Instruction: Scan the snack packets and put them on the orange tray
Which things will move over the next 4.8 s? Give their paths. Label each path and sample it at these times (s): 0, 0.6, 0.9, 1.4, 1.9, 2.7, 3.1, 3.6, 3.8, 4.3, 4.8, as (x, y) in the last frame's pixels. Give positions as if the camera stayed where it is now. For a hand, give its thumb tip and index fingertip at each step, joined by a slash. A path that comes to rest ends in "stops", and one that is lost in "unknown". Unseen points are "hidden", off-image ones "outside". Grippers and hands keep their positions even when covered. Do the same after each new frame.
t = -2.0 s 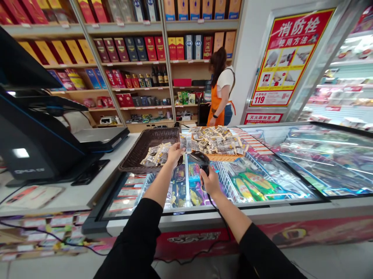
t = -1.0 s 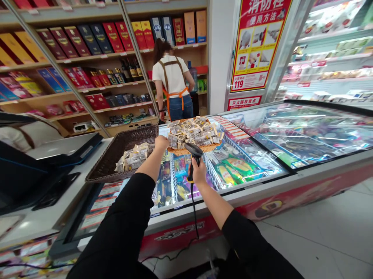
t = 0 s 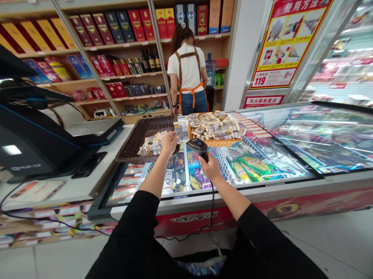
black handheld barcode scanner: (199, 148) (216, 145) (235, 143) (214, 139) (193, 147) (195, 147) (198, 144) (207, 142) (224, 139) (209, 138) (199, 144)
clear and gold snack packet: hidden hidden hidden (189, 127) (168, 125) (170, 130) (165, 134) hidden hidden hidden hidden
clear and gold snack packet: hidden hidden hidden hidden hidden hidden hidden hidden hidden (192, 122) (183, 129)
left hand: (178, 136)/(178, 135) (175, 134)/(171, 121) (214, 134)/(217, 129) (187, 128)/(186, 130) (167, 131)/(167, 131) (168, 133)/(165, 127) (170, 148)/(170, 137) (183, 127)/(184, 123) (209, 131)/(206, 130) (192, 126)/(189, 126) (183, 131)/(181, 130)
right hand: (199, 157)/(199, 158) (214, 148)/(213, 153) (233, 148)/(232, 153) (212, 145)/(213, 150) (191, 155)/(193, 157) (194, 154)/(194, 157) (197, 153)/(197, 156) (206, 147)/(205, 152) (220, 144)/(220, 150) (207, 146)/(207, 149) (197, 152)/(197, 154)

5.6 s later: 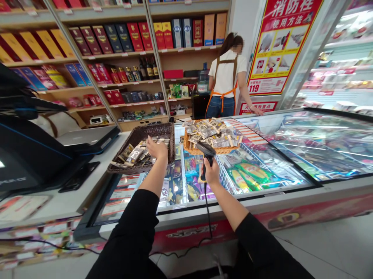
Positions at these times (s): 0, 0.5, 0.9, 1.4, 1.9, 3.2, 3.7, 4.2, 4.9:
black handheld barcode scanner: (207, 151) (228, 150) (208, 150) (192, 156) (195, 155) (208, 150) (192, 156) (204, 155) (232, 150)
clear and gold snack packet: hidden hidden (192, 131) (173, 139) (168, 138) hidden hidden hidden hidden
clear and gold snack packet: hidden hidden hidden hidden hidden (191, 131) (174, 141) hidden hidden
left hand: (161, 141)/(152, 134) (216, 143)/(218, 137) (192, 134)/(190, 134) (174, 143)/(172, 142) (169, 143)/(167, 141) (192, 137)/(188, 136) (175, 145)/(171, 143) (161, 146)/(154, 140) (208, 144)/(207, 139)
right hand: (205, 158)/(205, 162) (225, 155)/(222, 159) (206, 159)/(205, 162) (192, 165)/(192, 166) (194, 164)/(195, 166) (206, 160)/(206, 162) (192, 166)/(193, 169) (202, 161)/(203, 165) (231, 154)/(229, 159)

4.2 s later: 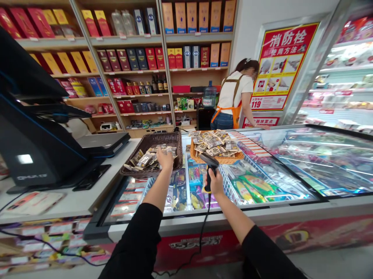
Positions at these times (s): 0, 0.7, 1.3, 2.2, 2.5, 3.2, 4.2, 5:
black handheld barcode scanner: (210, 162) (237, 159) (208, 156) (200, 162) (200, 162) (234, 155) (215, 155) (200, 162)
clear and gold snack packet: hidden hidden hidden hidden hidden hidden (190, 140) (183, 145)
left hand: (170, 152)/(163, 146) (213, 153)/(213, 149) (183, 146)/(182, 149) (180, 149)/(183, 148) (178, 148)/(181, 147) (200, 149)/(203, 145) (190, 144)/(187, 145) (184, 148)/(184, 146)
right hand: (209, 168)/(209, 172) (236, 163)/(234, 168) (207, 163)/(207, 167) (198, 171)/(199, 174) (199, 171)/(199, 174) (232, 159)/(232, 164) (214, 162)/(214, 167) (201, 171)/(200, 173)

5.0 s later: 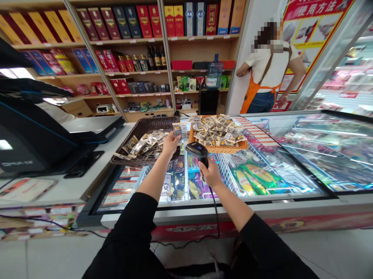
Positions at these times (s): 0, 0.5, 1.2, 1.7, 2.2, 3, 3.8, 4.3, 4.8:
black handheld barcode scanner: (199, 152) (219, 148) (240, 149) (217, 147) (196, 149) (201, 150) (247, 149) (245, 147) (219, 149)
clear and gold snack packet: hidden hidden hidden (187, 131) (185, 136) (175, 130) hidden hidden hidden
left hand: (182, 136)/(181, 133) (164, 138)/(153, 129) (232, 135)/(226, 133) (190, 138)/(184, 136) (185, 142)/(183, 139) (175, 133)/(171, 128) (219, 142)/(223, 138) (221, 137)/(220, 137) (187, 137)/(184, 139)
right hand: (199, 162)/(199, 164) (218, 154)/(216, 158) (238, 153)/(232, 156) (214, 155)/(213, 159) (193, 160)/(194, 163) (198, 160)/(197, 163) (245, 153)/(243, 158) (244, 152)/(241, 156) (217, 156)/(217, 160)

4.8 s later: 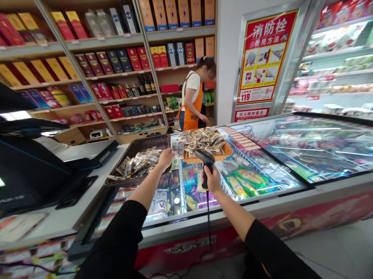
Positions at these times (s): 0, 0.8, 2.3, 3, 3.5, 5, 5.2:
black handheld barcode scanner: (206, 159) (188, 159) (233, 153) (197, 160) (187, 165) (232, 153) (231, 154)
left hand: (178, 152)/(175, 154) (175, 154)/(177, 150) (220, 151)/(219, 145) (171, 150)/(168, 145) (167, 148)/(164, 146) (218, 150)/(214, 145) (210, 144)/(206, 143)
right hand: (205, 166)/(206, 170) (186, 167)/(187, 170) (232, 156)/(231, 161) (196, 168)/(198, 171) (189, 175)/(191, 175) (231, 158)/(230, 163) (230, 158)/(230, 164)

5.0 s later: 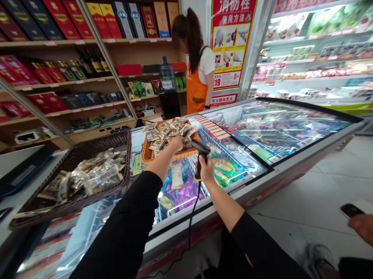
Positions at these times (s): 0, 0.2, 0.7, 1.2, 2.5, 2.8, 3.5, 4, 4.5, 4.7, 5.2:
black handheld barcode scanner: (201, 149) (201, 150) (155, 172) (154, 172) (193, 150) (193, 150) (143, 178) (146, 177) (158, 171) (183, 156) (189, 152)
clear and gold snack packet: hidden (181, 136) (130, 155) (131, 155) hidden hidden hidden hidden hidden hidden hidden
left hand: (189, 145)/(184, 140) (179, 140)/(173, 139) (131, 155)/(131, 151) (132, 156)/(132, 151) (163, 158)/(169, 149) (163, 149)/(164, 147) (123, 158)/(122, 162) (124, 160)/(124, 161) (99, 172)/(83, 161) (128, 157)/(133, 145) (163, 148)/(161, 142)
right hand: (200, 155)/(201, 160) (199, 156)/(200, 161) (157, 184)/(160, 183) (156, 185)/(159, 184) (192, 156)/(194, 162) (192, 156)/(194, 163) (146, 192)/(150, 191) (148, 190)/(151, 189) (157, 182)/(160, 184) (181, 163)/(184, 168) (188, 159)/(190, 165)

